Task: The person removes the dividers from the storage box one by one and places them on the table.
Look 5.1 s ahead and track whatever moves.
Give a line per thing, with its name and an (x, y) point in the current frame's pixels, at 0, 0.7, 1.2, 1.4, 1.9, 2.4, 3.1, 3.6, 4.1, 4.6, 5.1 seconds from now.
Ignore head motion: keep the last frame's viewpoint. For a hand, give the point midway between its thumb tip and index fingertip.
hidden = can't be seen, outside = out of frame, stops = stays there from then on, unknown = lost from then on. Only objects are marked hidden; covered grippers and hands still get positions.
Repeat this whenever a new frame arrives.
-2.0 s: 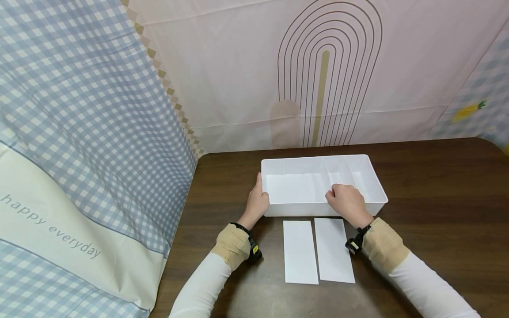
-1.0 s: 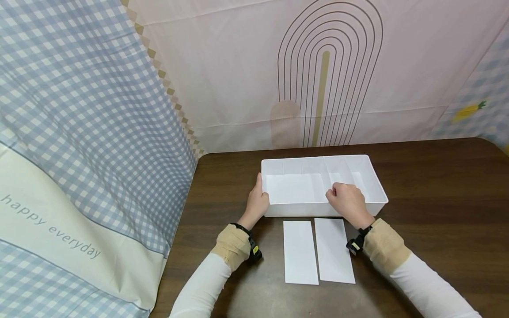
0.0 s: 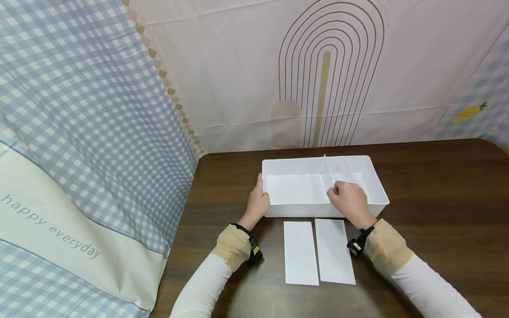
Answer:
right hand: (337, 193) (339, 192) (340, 191) (340, 190) (340, 189) (342, 187) (344, 185) (347, 184) (348, 185) (349, 188) (352, 195)

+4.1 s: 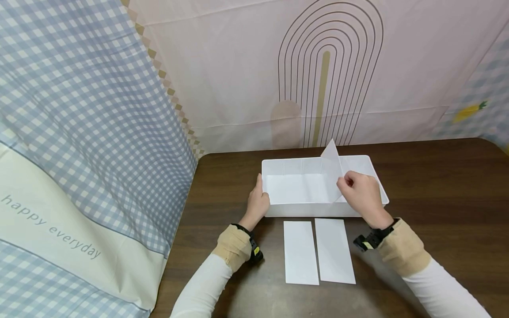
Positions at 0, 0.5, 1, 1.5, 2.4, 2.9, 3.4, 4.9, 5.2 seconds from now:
white plastic divider: (332, 172) (334, 175) (336, 181) (339, 190) (344, 201) (347, 207) (352, 214) (367, 229) (369, 231)
right hand: (348, 184) (349, 188) (351, 195) (355, 204) (361, 216) (367, 224) (372, 231) (390, 248) (393, 251)

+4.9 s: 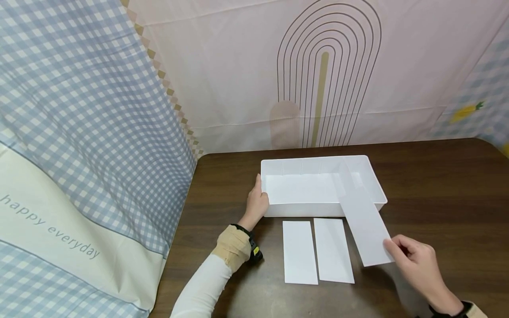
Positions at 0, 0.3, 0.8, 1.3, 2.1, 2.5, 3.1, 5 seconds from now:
white plastic divider: (366, 228) (367, 231) (370, 236) (366, 238) (367, 243) (366, 243) (368, 246) (366, 248)
right hand: (389, 247) (391, 250) (393, 254) (390, 254) (389, 260) (391, 262) (395, 266) (387, 245)

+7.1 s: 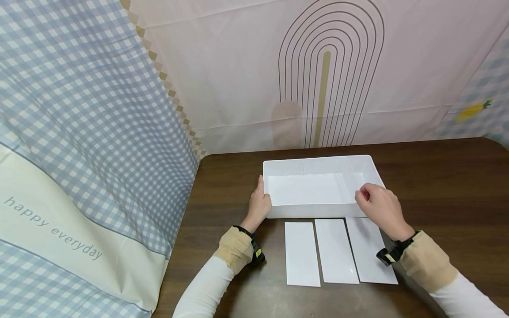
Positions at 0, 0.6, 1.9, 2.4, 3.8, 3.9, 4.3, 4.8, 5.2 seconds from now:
right hand: (361, 195) (360, 193) (362, 194) (362, 193) (363, 191) (363, 190) (364, 189) stops

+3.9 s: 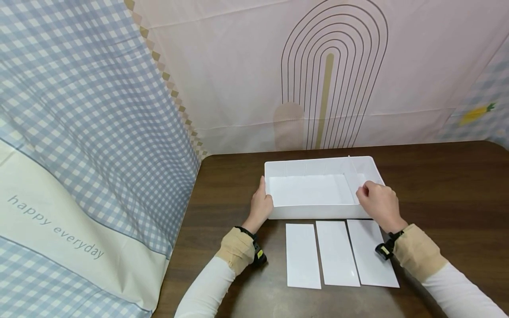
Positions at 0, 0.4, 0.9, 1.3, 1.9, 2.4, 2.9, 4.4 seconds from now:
white plastic divider: (353, 182) (354, 180) (355, 179) (355, 179) (356, 178) (357, 177) (358, 176) (363, 172)
right hand: (365, 193) (366, 192) (368, 190) (368, 189) (368, 187) (369, 186) (371, 185) (377, 181)

